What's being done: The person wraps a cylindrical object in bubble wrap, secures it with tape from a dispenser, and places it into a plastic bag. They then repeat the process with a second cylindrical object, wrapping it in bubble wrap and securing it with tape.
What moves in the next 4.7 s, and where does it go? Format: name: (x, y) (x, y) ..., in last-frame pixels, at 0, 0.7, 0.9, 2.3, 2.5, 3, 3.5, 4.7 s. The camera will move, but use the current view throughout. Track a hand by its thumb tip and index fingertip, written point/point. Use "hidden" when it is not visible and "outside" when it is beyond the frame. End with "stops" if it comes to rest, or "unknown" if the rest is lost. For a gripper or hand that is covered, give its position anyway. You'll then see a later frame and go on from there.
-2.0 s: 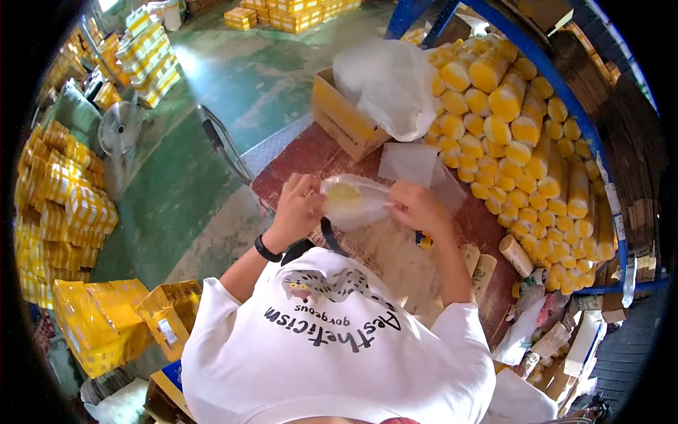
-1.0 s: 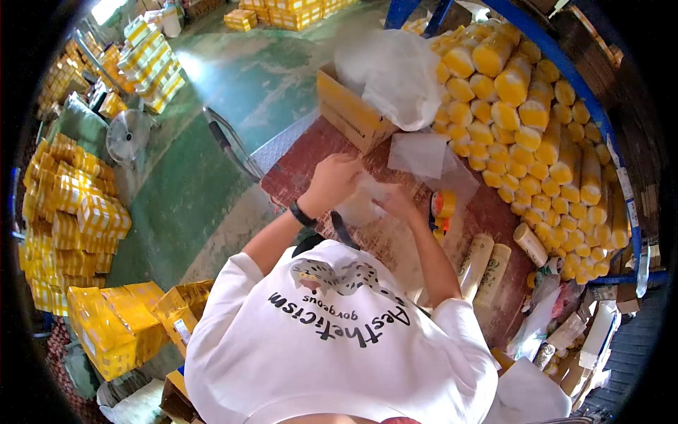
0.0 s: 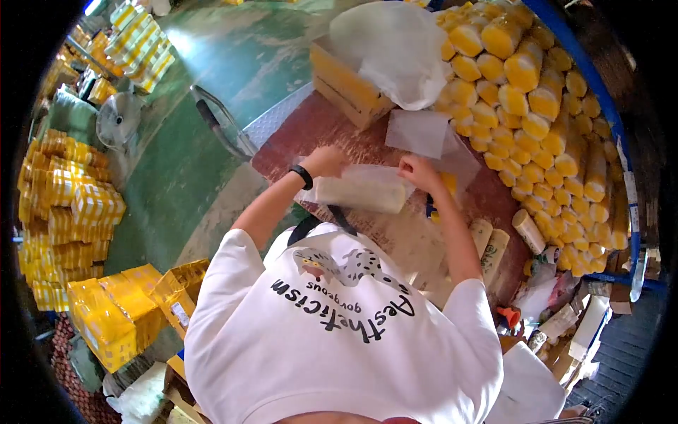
cream cylinder in bubble wrap: (358, 192) (361, 186) (357, 185) (354, 187) (350, 184) (355, 194) (342, 192) (353, 173)
left hand: (339, 175)/(343, 164) (331, 169)/(335, 168) (322, 185)/(335, 179) (320, 179)/(317, 174) (321, 168)/(313, 165) (328, 189)/(323, 183) (308, 166)/(302, 160) (337, 186)/(362, 190)
right hand: (399, 173)/(404, 169) (401, 184)/(405, 178) (393, 196)/(393, 184) (390, 174)/(393, 173) (387, 173)/(391, 172) (385, 197)/(387, 192) (384, 187)/(387, 186) (360, 212)/(359, 211)

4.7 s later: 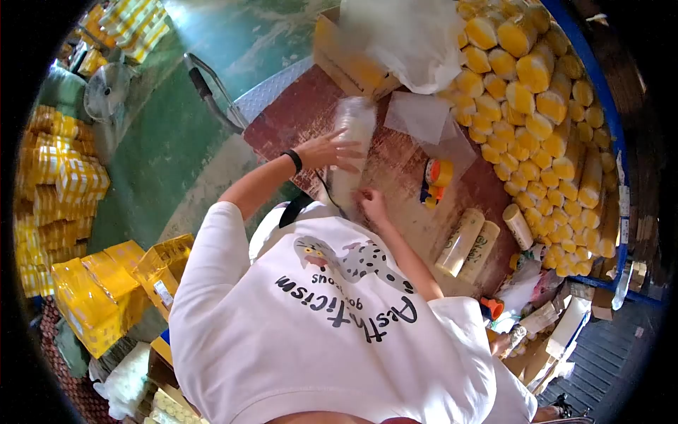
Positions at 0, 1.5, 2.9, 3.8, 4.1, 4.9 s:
cream cylinder in bubble wrap: (351, 152) (326, 138) (327, 147) (326, 145) (327, 152) (327, 152)
orange and blue dispenser with yellow tape: (435, 181) (430, 168) (367, 169) (363, 166) (378, 167) (381, 181)
left hand: (333, 165)/(360, 170) (320, 159)/(330, 135) (316, 163)/(332, 145) (329, 171)/(336, 151) (357, 189)/(358, 178) (362, 186)/(368, 180)
right hand: (354, 193)/(354, 191) (448, 165)/(446, 159) (376, 177)/(364, 169) (358, 170)/(354, 167) (403, 176)/(379, 166) (421, 190)/(391, 170)

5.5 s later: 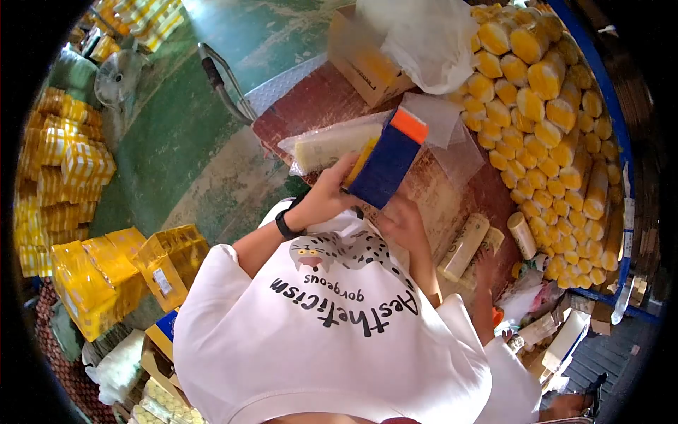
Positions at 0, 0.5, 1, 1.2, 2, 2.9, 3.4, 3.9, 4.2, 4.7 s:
orange and blue dispenser with yellow tape: (383, 159) (408, 179) (395, 203) (385, 201) (365, 199) (358, 202) (366, 202) (393, 200) (389, 200) (397, 187)
left hand: (364, 200)/(369, 161) (348, 194)/(352, 158) (342, 222)/(357, 178) (355, 202)/(369, 154) (359, 131)/(384, 138) (357, 175)/(356, 168) (360, 158)/(354, 157) (341, 260)/(324, 264) (338, 251)/(336, 255) (359, 260)/(360, 261)
right hand: (373, 209)/(373, 188) (387, 209)/(389, 182) (403, 197)/(403, 193) (395, 200)/(393, 198) (371, 211)/(368, 192) (372, 227)/(372, 205) (362, 228)/(366, 202) (387, 192)/(377, 172) (384, 188)/(382, 168) (380, 185)/(379, 165)

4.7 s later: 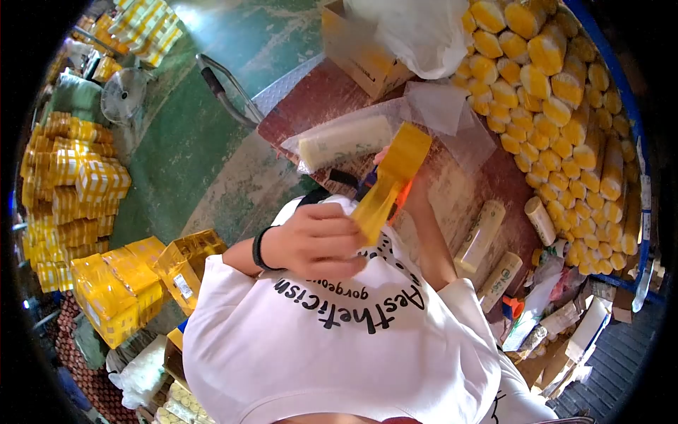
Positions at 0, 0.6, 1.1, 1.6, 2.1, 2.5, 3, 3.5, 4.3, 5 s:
cream cylinder in bubble wrap: (346, 141) (346, 141) (346, 141) (346, 141) (346, 141) (346, 141) (346, 141) (347, 142) (336, 126) (336, 114)
orange and blue dispenser with yellow tape: (394, 178) (385, 174) (381, 180) (352, 174) (328, 166) (334, 192) (310, 152) (326, 191) (322, 162) (326, 162)
left hand: (353, 256)/(352, 257) (303, 227)/(301, 227) (257, 121)/(249, 98) (303, 81)/(304, 70) (308, 102)/(311, 97) (312, 122)/(314, 116) (299, 78)/(300, 69) (312, 126)/(314, 121) (306, 165)/(299, 123) (303, 141)/(298, 111)
right hand: (381, 177)/(380, 156) (386, 188)/(384, 165) (381, 204)/(388, 181) (356, 189)/(353, 196) (334, 174)/(330, 184) (339, 201)/(335, 207) (315, 168)/(312, 176) (330, 198)/(326, 206) (325, 160)/(325, 174) (329, 160)/(331, 175)

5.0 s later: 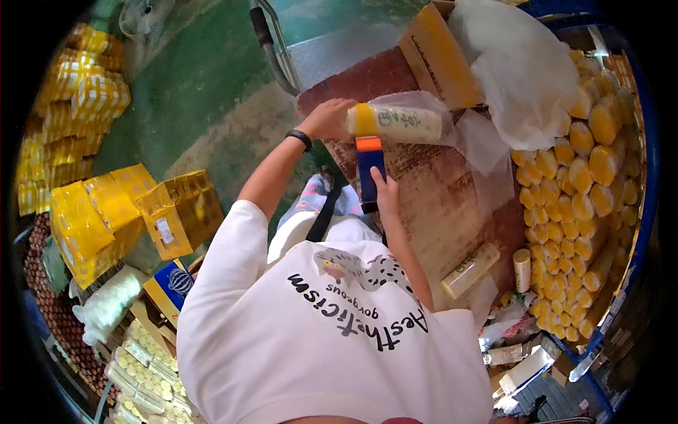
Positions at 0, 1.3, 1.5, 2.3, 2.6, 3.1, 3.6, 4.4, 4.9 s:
cream cylinder in bubble wrap: (396, 123) (389, 114) (388, 131) (384, 109) (384, 107) (377, 112) (388, 140) (419, 162) (368, 144)
orange and blue dispenser with yellow tape: (371, 171) (366, 169) (374, 190) (361, 170) (364, 150) (435, 202) (439, 207) (448, 218) (448, 218)
left hand: (351, 137)/(357, 102) (345, 139)/(349, 104) (341, 163)/(346, 127) (336, 126)/(349, 90) (335, 124)/(348, 91) (337, 136)/(344, 127) (349, 193)/(354, 157) (416, 150)/(421, 143) (315, 102)/(332, 108)
right hand: (375, 171)/(370, 185) (371, 170)/(366, 183) (379, 185)/(375, 200) (362, 164)/(365, 181) (362, 149)/(379, 156) (432, 197)/(448, 193) (432, 109)/(422, 104) (452, 173)/(442, 176) (378, 172)/(395, 146)

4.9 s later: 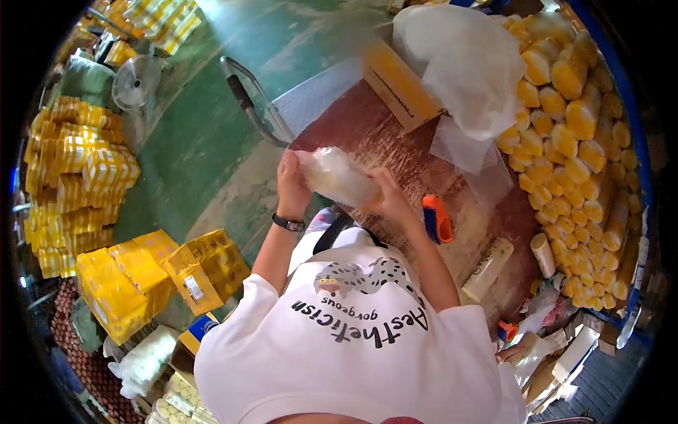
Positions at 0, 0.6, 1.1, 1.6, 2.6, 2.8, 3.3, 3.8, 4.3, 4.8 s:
cream cylinder in bubble wrap: (342, 178) (350, 191) (368, 201) (363, 202) (356, 188) (364, 181) (352, 178) (355, 182) (349, 191) (349, 191)
orange and blue dispenser with yellow tape: (436, 219) (436, 219) (436, 219) (436, 219) (436, 219) (436, 219) (438, 227) (418, 233) (383, 263) (380, 264)
left hand: (290, 153)/(306, 155) (301, 170)/(301, 168) (359, 203)/(358, 194) (346, 191)/(342, 185) (361, 203)/(379, 188) (352, 191)/(377, 180) (359, 197)/(369, 170) (365, 200)/(374, 184) (367, 258)/(368, 232) (354, 210)/(363, 226)
right hand: (362, 199)/(370, 172) (383, 188)/(382, 183) (388, 204)/(392, 194) (382, 193)/(386, 189) (386, 189)/(391, 193) (374, 198)/(377, 203) (411, 217)/(424, 209) (426, 238)/(428, 230) (398, 257)/(406, 245) (388, 260)/(404, 253)

